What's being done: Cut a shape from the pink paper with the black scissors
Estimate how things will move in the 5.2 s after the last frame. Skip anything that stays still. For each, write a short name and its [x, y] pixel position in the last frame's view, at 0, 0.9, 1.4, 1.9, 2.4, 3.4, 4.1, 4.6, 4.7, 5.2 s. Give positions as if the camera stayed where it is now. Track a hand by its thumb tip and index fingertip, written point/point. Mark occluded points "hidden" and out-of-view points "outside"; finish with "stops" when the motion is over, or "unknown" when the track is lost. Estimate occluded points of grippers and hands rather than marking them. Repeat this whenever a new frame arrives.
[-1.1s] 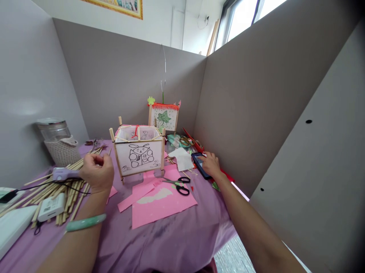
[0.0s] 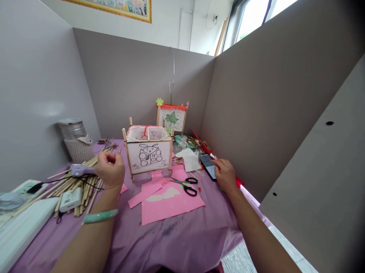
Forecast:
black-handled scissors: [184, 184] [183, 183] [189, 183] [187, 181] [178, 174] [166, 181] stops
pink paper strip: [144, 195] [159, 183] [145, 189] [145, 165] [142, 181] [143, 181] stops
left hand: [117, 154]/[114, 160] [158, 189]/[155, 183] [158, 181]/[156, 179] [152, 166]/[151, 159] [156, 171]/[154, 175] [156, 171]/[156, 177] stops
right hand: [217, 166]/[211, 161] [189, 189]/[186, 187] [197, 189]/[192, 183] [193, 194]/[179, 179] [177, 185]/[171, 174] [161, 192]/[162, 182] [161, 194]/[162, 180] [162, 193]/[162, 180] stops

